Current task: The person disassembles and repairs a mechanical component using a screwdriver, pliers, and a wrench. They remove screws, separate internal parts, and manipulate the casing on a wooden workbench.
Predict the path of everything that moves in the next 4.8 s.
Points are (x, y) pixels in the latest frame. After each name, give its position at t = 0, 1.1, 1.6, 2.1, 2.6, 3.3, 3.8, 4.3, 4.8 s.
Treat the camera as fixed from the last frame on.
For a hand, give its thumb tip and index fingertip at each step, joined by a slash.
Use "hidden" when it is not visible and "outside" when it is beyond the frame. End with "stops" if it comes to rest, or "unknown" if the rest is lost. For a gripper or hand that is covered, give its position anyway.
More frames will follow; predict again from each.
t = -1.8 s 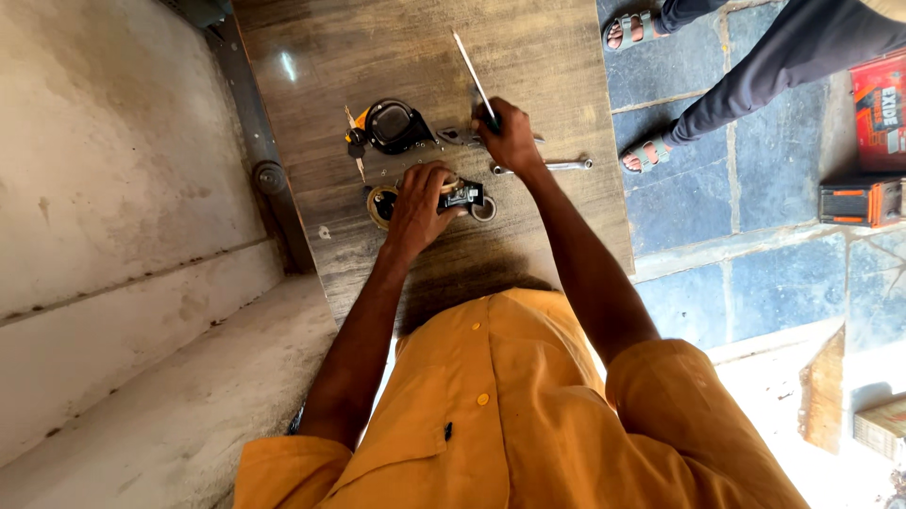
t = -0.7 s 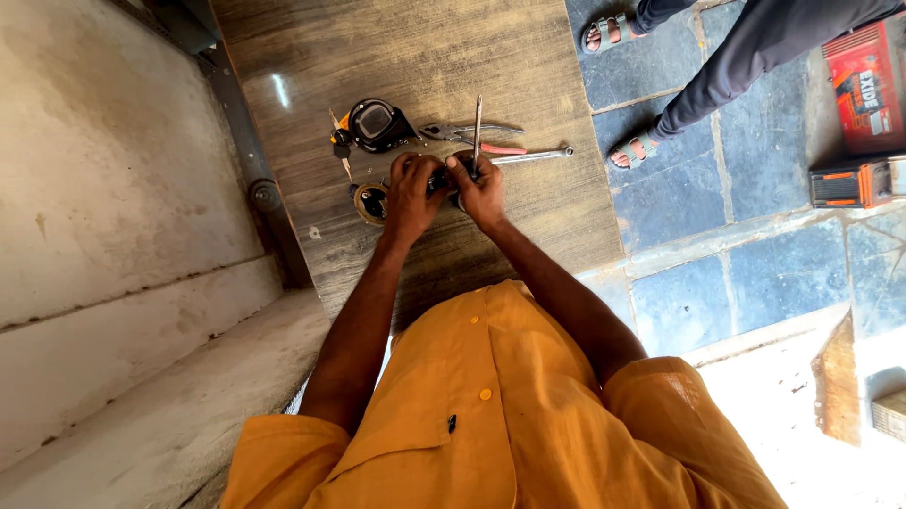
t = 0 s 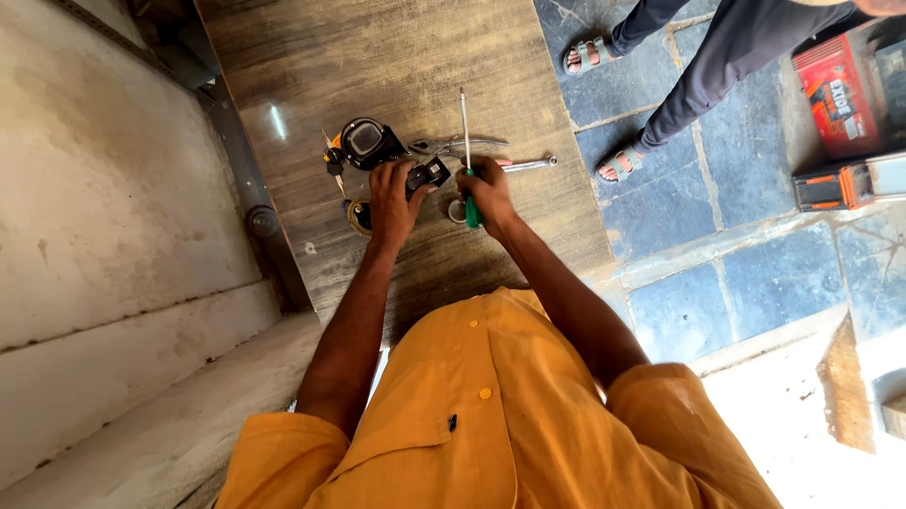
green-handled screwdriver: (469, 163) (470, 221) (459, 223) (462, 227) (460, 204) (465, 209) (461, 204) (459, 197) (456, 197)
left hand: (434, 189)/(413, 164) (425, 182)/(402, 159) (427, 181)/(401, 159) (428, 179)/(404, 159) (427, 186)/(404, 160) (430, 190)/(407, 166) (427, 187)/(392, 163) (428, 202)/(406, 176) (427, 199)/(405, 170)
right hand: (456, 170)/(465, 155) (479, 218)/(470, 223) (472, 220)/(462, 231) (472, 220)/(461, 228) (472, 224)/(468, 209) (479, 223)/(476, 208) (479, 211)/(489, 185) (472, 206)/(482, 181) (463, 202)/(469, 187)

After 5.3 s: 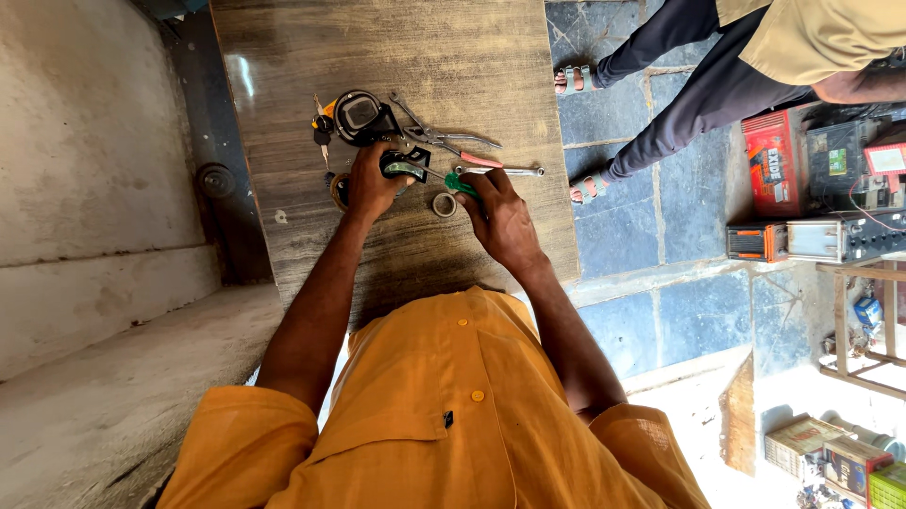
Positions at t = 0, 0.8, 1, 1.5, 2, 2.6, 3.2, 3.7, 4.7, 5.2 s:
green-handled screwdriver: (452, 181) (452, 188) (460, 192) (485, 199) (482, 193) (478, 194) (476, 192) (482, 168) (433, 121) (433, 121)
black plastic horn casing: (405, 165) (405, 165) (408, 174) (402, 158) (403, 172) (401, 173) (399, 171) (392, 169) (413, 157) (419, 147)
left hand: (414, 182)/(396, 147) (412, 179)/(396, 148) (407, 186)/(391, 155) (407, 163)/(374, 147) (408, 187)/(401, 156) (419, 178)/(407, 158) (416, 171)/(405, 154) (407, 168)/(392, 148) (386, 156)/(387, 150) (392, 147)/(398, 145)
right hand: (462, 192)/(465, 180) (458, 200)/(462, 179) (462, 202)/(470, 181) (475, 206)/(482, 197) (475, 202)/(484, 192) (469, 201)/(479, 192) (464, 202)/(475, 190) (486, 189)/(493, 174) (394, 176)/(417, 143) (397, 156)/(424, 138)

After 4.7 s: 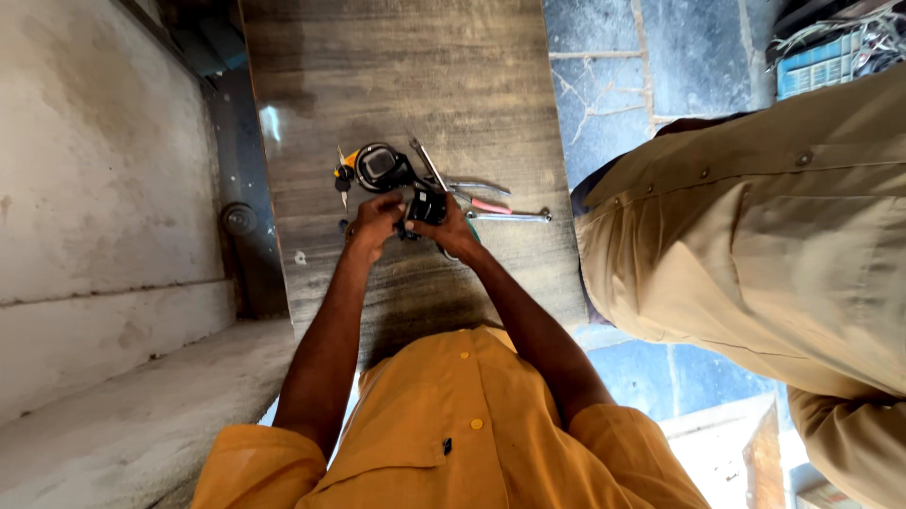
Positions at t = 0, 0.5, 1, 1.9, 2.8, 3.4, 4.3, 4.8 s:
black plastic horn casing: (426, 208) (432, 199) (435, 208) (440, 209) (417, 224) (417, 224) (410, 203) (444, 174)
round brass horn mechanism: (401, 216) (409, 210) (412, 211) (418, 212) (408, 185) (454, 171) (354, 166) (351, 163)
left hand: (401, 205)/(402, 199) (407, 199)/(412, 196) (406, 197)/(414, 193) (415, 200)/(414, 194) (390, 170)/(403, 168) (427, 188)/(437, 145) (301, 154)/(353, 139) (301, 147)/(353, 135)
right hand: (408, 227)/(431, 195) (411, 208)/(437, 190) (420, 212)/(438, 195) (438, 207)/(432, 206) (444, 188)/(447, 170) (460, 190)/(452, 189) (404, 220)/(434, 192) (454, 179)/(460, 167)

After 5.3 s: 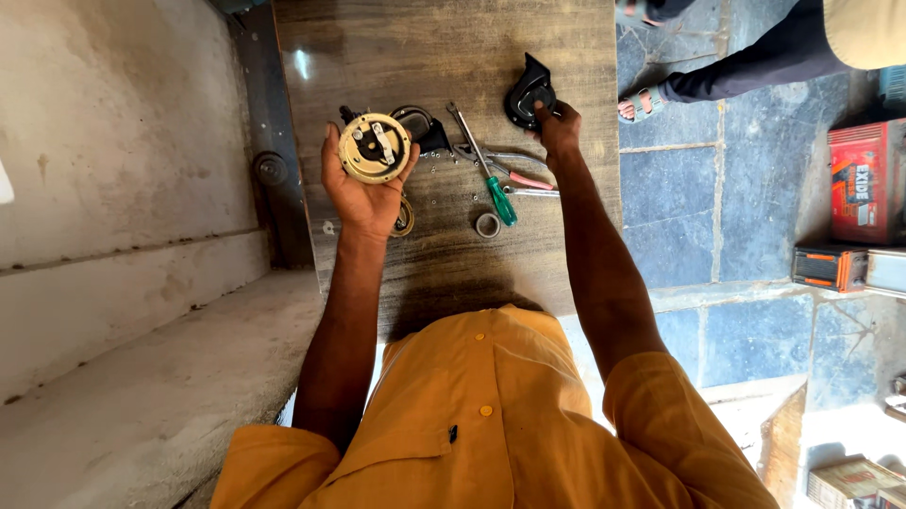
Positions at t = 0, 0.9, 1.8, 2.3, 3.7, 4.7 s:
round brass horn mechanism: (374, 147) (385, 152) (428, 166) (456, 174) (490, 181) (484, 186)
small open-ended spanner: (460, 122) (474, 108) (491, 125) (537, 171) (479, 233) (486, 230)
left hand: (325, 133)/(372, 116) (340, 136)/(380, 121) (382, 141)/(428, 132) (420, 149)/(463, 142) (457, 186)/(472, 161) (460, 188)/(468, 165)
right hand: (537, 102)/(543, 101) (473, 133)/(484, 124) (507, 147)/(512, 144) (566, 199)/(561, 197) (496, 205)/(479, 208) (489, 202)/(483, 207)

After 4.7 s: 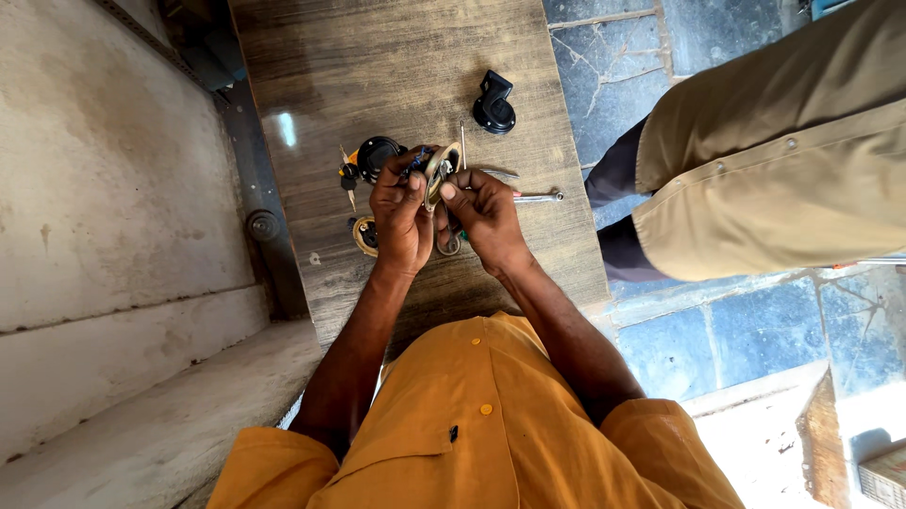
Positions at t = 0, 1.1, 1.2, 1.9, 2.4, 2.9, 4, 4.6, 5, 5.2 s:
round brass horn mechanism: (437, 174) (423, 165) (430, 164) (433, 167) (433, 178) (437, 165) (426, 198) (439, 197) stops
small open-ended spanner: (449, 216) (449, 213) (438, 204) (437, 210) (449, 179) (432, 207) (451, 177) (464, 183) (471, 188) (467, 190)
left hand: (415, 178)/(421, 158) (399, 153)/(401, 143) (404, 160)/(409, 147) (412, 173)/(416, 153) (401, 162)/(408, 155) (410, 174)/(414, 155) (418, 161)/(413, 168) (425, 170)/(422, 176) (420, 169)/(421, 174) (415, 165)/(417, 174)
right hand: (445, 189)/(442, 195) (451, 180)/(443, 191) (445, 175)/(434, 189) (442, 181)/(433, 190) (451, 182)/(451, 178) (449, 180)/(429, 191) (476, 192)/(467, 176) (451, 179)/(457, 174) (445, 170)/(454, 167) (449, 178)/(456, 159)

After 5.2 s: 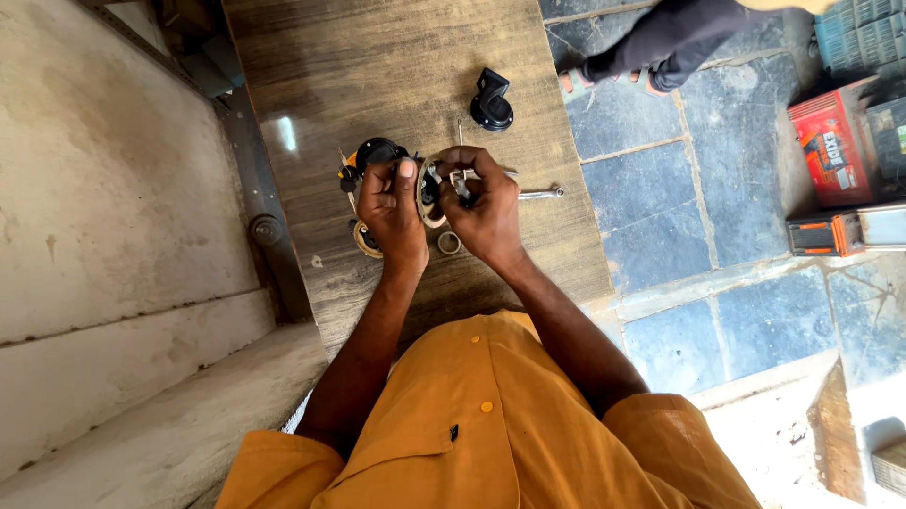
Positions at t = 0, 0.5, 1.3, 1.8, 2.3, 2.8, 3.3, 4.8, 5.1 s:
green-handled screwdriver: (460, 137) (460, 137) (460, 137) (460, 137) (460, 137) (460, 137) (460, 137) (477, 192) (491, 187)
round brass horn mechanism: (428, 192) (428, 191) (432, 194) (435, 194) (435, 193) (432, 193) (433, 194) (420, 203) (406, 179)
small open-ended spanner: (460, 188) (453, 202) (464, 193) (467, 192) (467, 197) (462, 206) (466, 205) (488, 169) (488, 169)
left hand: (407, 164)/(409, 173) (407, 168)/(410, 174) (412, 171)/(416, 176) (413, 171)/(417, 174) (414, 171)/(418, 174) (412, 171)/(416, 174) (412, 171)/(417, 178) (412, 195)/(412, 184) (405, 182)/(392, 158)
right hand: (441, 176)/(448, 157) (440, 179)/(444, 170) (442, 177)/(452, 167) (438, 175)/(450, 168) (440, 175)/(450, 170) (440, 180)/(450, 165) (438, 180)/(441, 168) (489, 212)/(490, 203) (497, 202)/(496, 194)

